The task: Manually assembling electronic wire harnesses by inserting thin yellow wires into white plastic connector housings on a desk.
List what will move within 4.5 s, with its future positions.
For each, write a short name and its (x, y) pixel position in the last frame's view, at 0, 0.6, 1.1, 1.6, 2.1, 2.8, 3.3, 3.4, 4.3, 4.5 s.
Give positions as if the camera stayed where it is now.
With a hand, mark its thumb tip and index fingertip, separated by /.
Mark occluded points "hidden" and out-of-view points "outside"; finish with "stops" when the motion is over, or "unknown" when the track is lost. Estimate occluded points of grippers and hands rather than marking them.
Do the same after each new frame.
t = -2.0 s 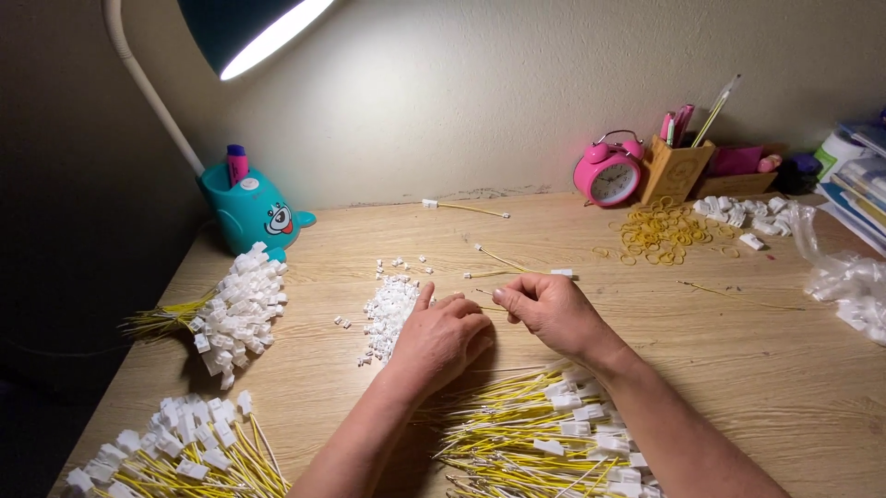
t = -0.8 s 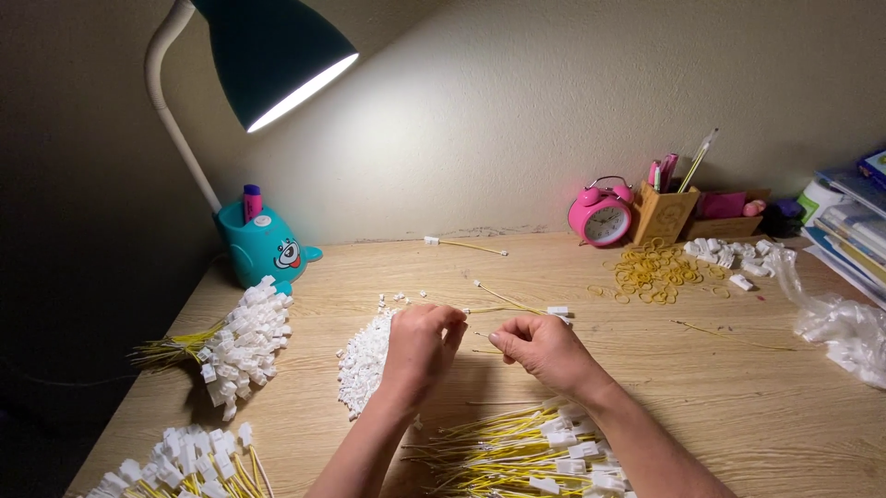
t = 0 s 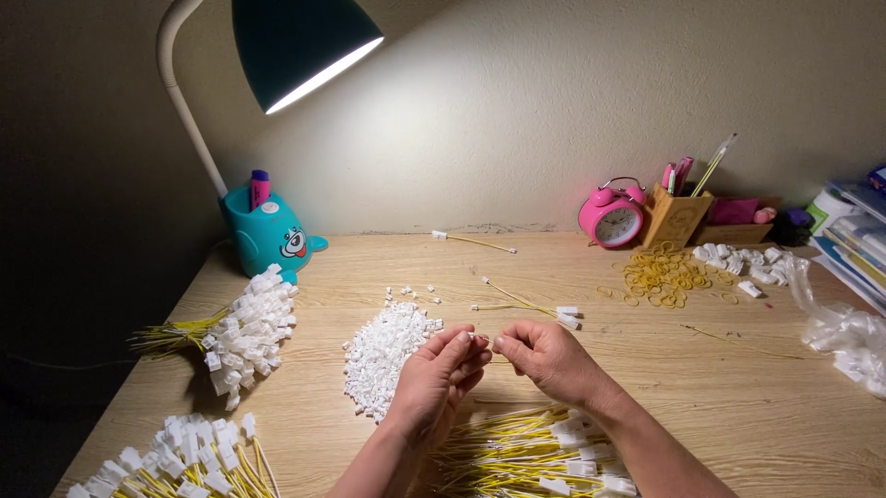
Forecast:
tiny white connector housing: (472, 335) (470, 336) (473, 341) (477, 345) (480, 346) (484, 349) (481, 345) stops
left hand: (467, 335)/(471, 330) (468, 337)/(468, 329) (471, 344)/(469, 332) (475, 349)/(474, 335) (475, 348)/(479, 338) (481, 353)/(478, 337) (478, 349)/(475, 331) (472, 346)/(467, 328) stops
right hand: (496, 340)/(508, 364) (488, 350)/(496, 359) (496, 341)/(505, 357) (496, 346)/(506, 361) (498, 346)/(505, 359) (499, 350)/(502, 363) (492, 343)/(493, 353) (494, 334)/(494, 342) (493, 343)/(499, 352) (494, 339)/(505, 349)

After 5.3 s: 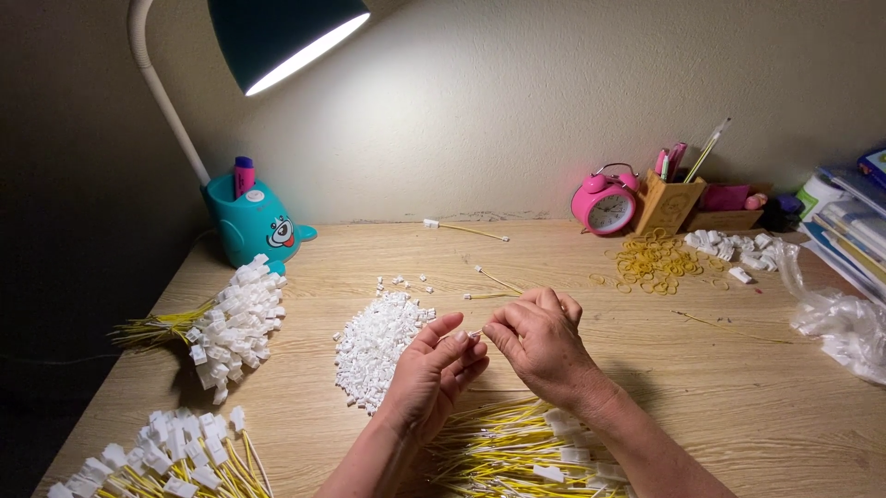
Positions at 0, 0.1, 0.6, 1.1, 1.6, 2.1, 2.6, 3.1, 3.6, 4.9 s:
yellow wire pair with white plug: (483, 333) (483, 334) (483, 333) (483, 333) (482, 335) (478, 336) (478, 335) (480, 336) (487, 342) (514, 315)
tiny white connector housing: (472, 335) (472, 335) (472, 335) (471, 334) (471, 335) (466, 335) (468, 334) (472, 335) (476, 340) (486, 310)
left hand: (466, 337)/(457, 319) (466, 337)/(457, 318) (466, 337)/(459, 319) (467, 339)/(459, 319) (466, 338)/(460, 319) (466, 338)/(460, 323) (463, 336)/(458, 315) (464, 336)/(459, 314) (471, 340)/(465, 315) (420, 320)/(423, 297)
right hand: (486, 329)/(495, 339) (486, 329)/(496, 339) (486, 328)/(497, 340) (485, 329)/(497, 340) (483, 333)/(494, 343) (480, 334)/(492, 345) (480, 339)/(490, 345) (484, 341)/(490, 336) (490, 347)/(495, 356) (494, 341)/(493, 336)

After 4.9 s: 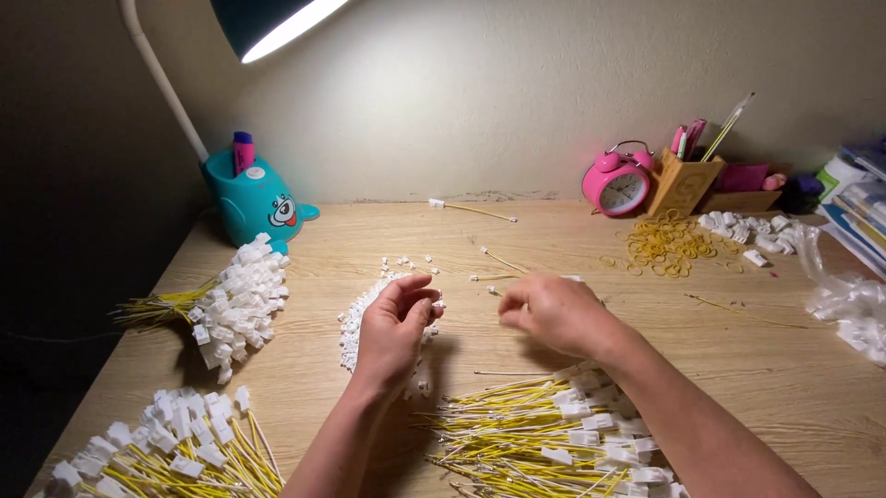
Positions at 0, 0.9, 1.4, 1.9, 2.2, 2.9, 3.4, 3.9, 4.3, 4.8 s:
yellow wire pair with white plug: (523, 296) (577, 290) stops
yellow wire pair with white plug: hidden (561, 372) (547, 281) (485, 312) (493, 311) (477, 306) (482, 291) (505, 291) (501, 301) (512, 319)
left hand: (426, 300)/(429, 277) (530, 406)/(532, 405) (522, 362)/(518, 334) (481, 304)/(487, 306) (462, 306)/(464, 298) (490, 303)/(495, 313) (438, 285)/(441, 298) (481, 290)/(487, 294) (451, 276)/(447, 253) (434, 266)/(440, 270)
right hand: (502, 323)/(501, 317) (590, 365)/(584, 369) (599, 291)/(594, 284) (514, 326)/(511, 281) (542, 325)/(541, 278) (527, 322)/(511, 279) (543, 304)/(529, 263) (486, 293)/(478, 293) (501, 298)/(508, 311) (509, 312)/(514, 324)

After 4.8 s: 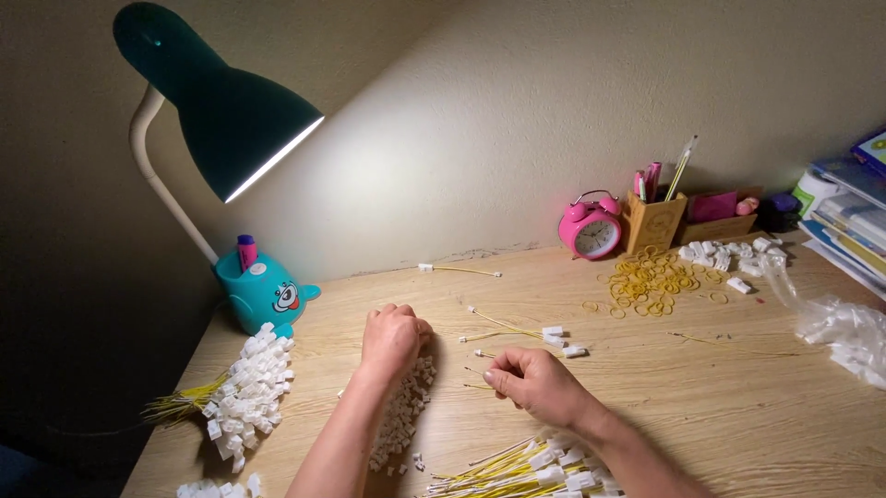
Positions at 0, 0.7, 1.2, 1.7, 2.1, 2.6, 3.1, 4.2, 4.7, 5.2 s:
yellow wire pair with white plug: (490, 382) (483, 388) (483, 398) (484, 399) (483, 404) (482, 407) (469, 391) stops
tiny white connector housing: hidden (451, 374) (459, 389) (462, 391) (464, 393) (468, 395) (457, 388) (463, 391) stops
left hand: (423, 331)/(430, 333) (446, 379)/(451, 369) (455, 389)/(463, 380) (457, 390)/(455, 372) (460, 393)/(457, 374) (464, 396)/(461, 377) (452, 387)/(449, 370) (457, 393)/(454, 373) stops
right hand: (487, 375)/(492, 386) (480, 378)/(485, 391) (478, 383)/(488, 400) (479, 389)/(487, 401) (481, 390)/(491, 401) (476, 393)/(486, 404) (471, 392)/(471, 395) (482, 386)/(492, 397) stops

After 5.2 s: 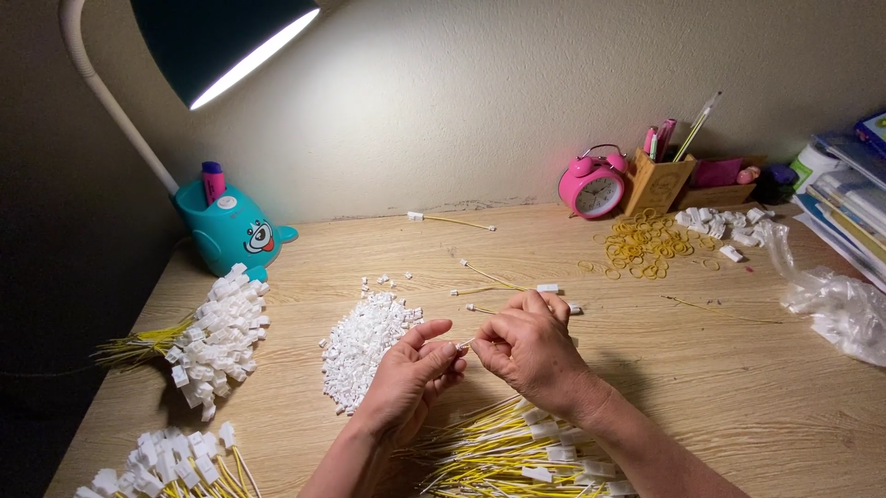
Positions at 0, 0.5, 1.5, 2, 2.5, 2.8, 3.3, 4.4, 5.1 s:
yellow wire pair with white plug: (471, 344) (469, 349) (517, 316) (514, 316) (570, 329) stops
yellow wire pair with white plug: hidden hidden hidden hidden (557, 389) (565, 375) (495, 285) (474, 340) (484, 338)
tiny white connector housing: (460, 346) (460, 349) (471, 313) stops
left hand: (452, 348)/(447, 327) (455, 349)/(448, 327) (519, 412)/(514, 391) (531, 446)/(532, 408) (535, 439)/(541, 417) (536, 453)/(539, 437) (481, 356)/(483, 337) (454, 338)/(461, 331) (409, 277)/(415, 270)
right hand: (479, 344)/(487, 353) (470, 349)/(483, 357) (520, 319)/(509, 305) (526, 330)/(514, 322) (574, 382)/(572, 375) (610, 357)/(602, 352) (551, 320)/(543, 315) (461, 338)/(463, 347) (478, 329)/(483, 340)

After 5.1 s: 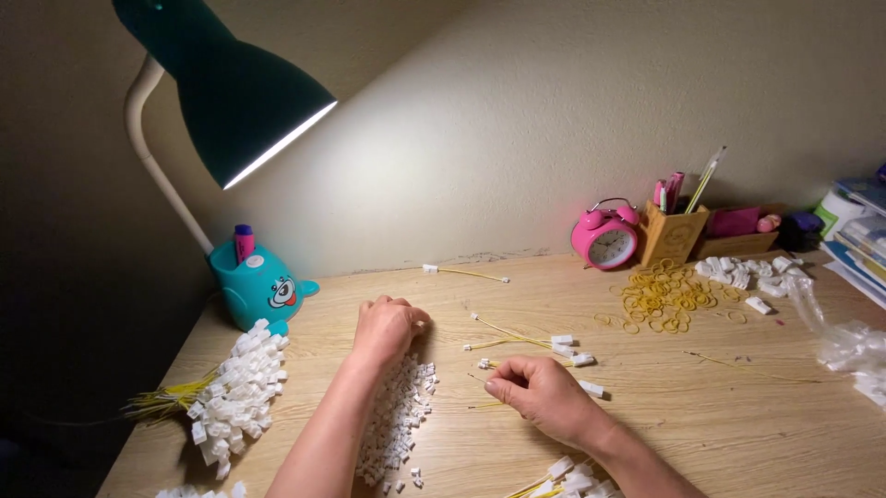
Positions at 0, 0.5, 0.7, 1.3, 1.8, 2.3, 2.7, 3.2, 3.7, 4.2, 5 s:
yellow wire pair with white plug: (494, 394) (491, 392) (486, 398) (486, 412) (487, 407) (489, 408) (489, 408) (492, 409) (489, 413) (478, 389) (475, 428)
tiny white connector housing: hidden (440, 346) (448, 375) (452, 377) (455, 378) (463, 383) (464, 381) (474, 389) (479, 392) (463, 383) (465, 383)
left hand: (423, 329)/(428, 321) (438, 349)/(441, 346) (445, 380)/(442, 375) (453, 402)/(453, 391) (450, 378)/(450, 376) (459, 383)/(465, 383) (461, 383)/(468, 383) (468, 390)/(472, 390) (470, 391)/(476, 394) (460, 382)/(460, 380) (459, 382)/(461, 382)
right hand: (488, 385)/(493, 396) (488, 379)/(492, 392) (481, 385)/(484, 398) (479, 397)/(481, 409) (483, 393)/(486, 405) (483, 391)/(490, 408) (488, 391)/(495, 407) (493, 394)/(501, 409) (491, 393)/(500, 409) (484, 391)/(488, 398) (477, 425)/(480, 430)

